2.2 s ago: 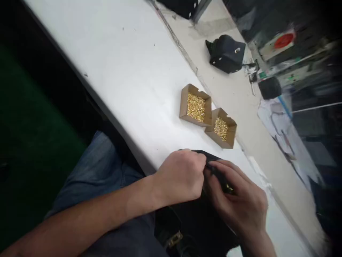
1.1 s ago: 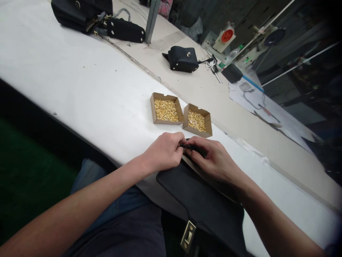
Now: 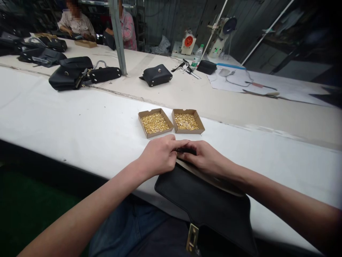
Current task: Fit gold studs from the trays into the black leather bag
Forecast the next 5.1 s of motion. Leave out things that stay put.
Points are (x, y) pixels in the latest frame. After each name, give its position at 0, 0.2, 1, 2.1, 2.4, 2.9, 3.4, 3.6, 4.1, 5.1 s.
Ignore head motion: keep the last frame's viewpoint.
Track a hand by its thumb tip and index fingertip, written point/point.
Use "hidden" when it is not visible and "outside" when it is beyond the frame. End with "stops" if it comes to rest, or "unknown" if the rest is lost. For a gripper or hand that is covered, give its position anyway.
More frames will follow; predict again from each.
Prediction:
black leather bag with flap and gold clasp: (206, 198) (206, 199) (214, 189) (210, 197) (211, 197) (209, 198) (208, 197) (208, 197) (210, 200) (213, 198)
left hand: (174, 152)/(192, 144) (175, 152)/(183, 152) (181, 152)/(181, 154) (178, 155)/(181, 156) (177, 154)/(181, 157) (179, 157)/(181, 159) (176, 159)/(180, 159) (176, 159)/(181, 159) (179, 160)/(179, 160) (180, 161)/(178, 162)
right hand: (179, 155)/(174, 154) (180, 157)/(178, 157) (189, 154)/(185, 150) (184, 154)/(185, 160) (184, 154)/(185, 160) (184, 155)/(185, 162) (184, 156)/(188, 164) (185, 159)/(186, 164) (186, 159)/(185, 164) (191, 161)/(186, 162)

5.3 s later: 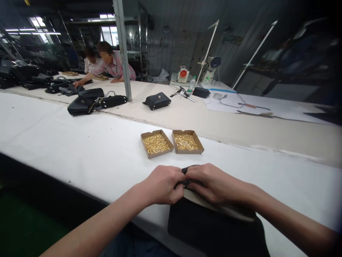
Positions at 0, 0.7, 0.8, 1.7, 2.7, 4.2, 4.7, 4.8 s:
black leather bag with flap and gold clasp: (215, 221) (216, 203) (217, 204) (220, 203) (204, 199) (200, 200) stops
small gold stud: hidden hidden hidden (190, 140) (183, 172) (179, 179) hidden hidden
left hand: (181, 188)/(179, 188) (180, 184)/(176, 182) (180, 182)/(176, 181) (179, 182)/(180, 186) (178, 179)/(179, 182) stops
right hand: (191, 183)/(190, 188) (194, 137)/(191, 137) (189, 142)/(192, 140) (186, 138)/(190, 140) (187, 170)/(187, 172) (182, 177)/(183, 182) stops

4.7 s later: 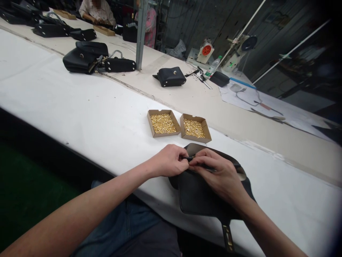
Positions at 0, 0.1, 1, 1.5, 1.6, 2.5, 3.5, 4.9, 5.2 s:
black leather bag with flap and gold clasp: (208, 187) (208, 187) (207, 187) (212, 195) (212, 196) (217, 200) (220, 204) (214, 207) (210, 208)
left hand: (185, 164)/(187, 167) (184, 163)/(187, 166) (184, 163)/(183, 169) (187, 167)/(186, 173) (187, 167)/(186, 174) (191, 170)/(188, 178) (189, 176)/(198, 154) (180, 179)/(176, 170) (191, 206)/(190, 223)
right hand: (192, 163)/(191, 166) (192, 162)/(191, 165) (191, 162)/(189, 159) (193, 169)/(195, 167) (192, 169)/(193, 166) (196, 172)/(197, 172) (199, 176)/(198, 171) (201, 176)/(196, 173) (198, 177)/(195, 174)

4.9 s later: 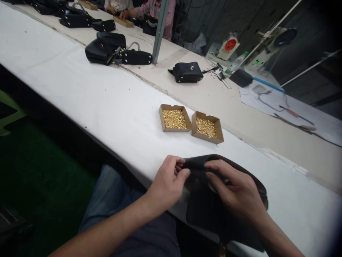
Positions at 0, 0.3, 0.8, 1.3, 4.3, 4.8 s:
black leather bag with flap and gold clasp: (220, 201) (216, 201) (212, 202) (210, 203) hidden hidden
left hand: (188, 171)/(185, 163) (197, 197)/(194, 213) (211, 215)/(194, 227) (201, 199)/(193, 158) unknown
right hand: (210, 171)/(205, 168) (207, 172)/(204, 169) (207, 176)/(203, 173) (210, 181)/(208, 179) unknown

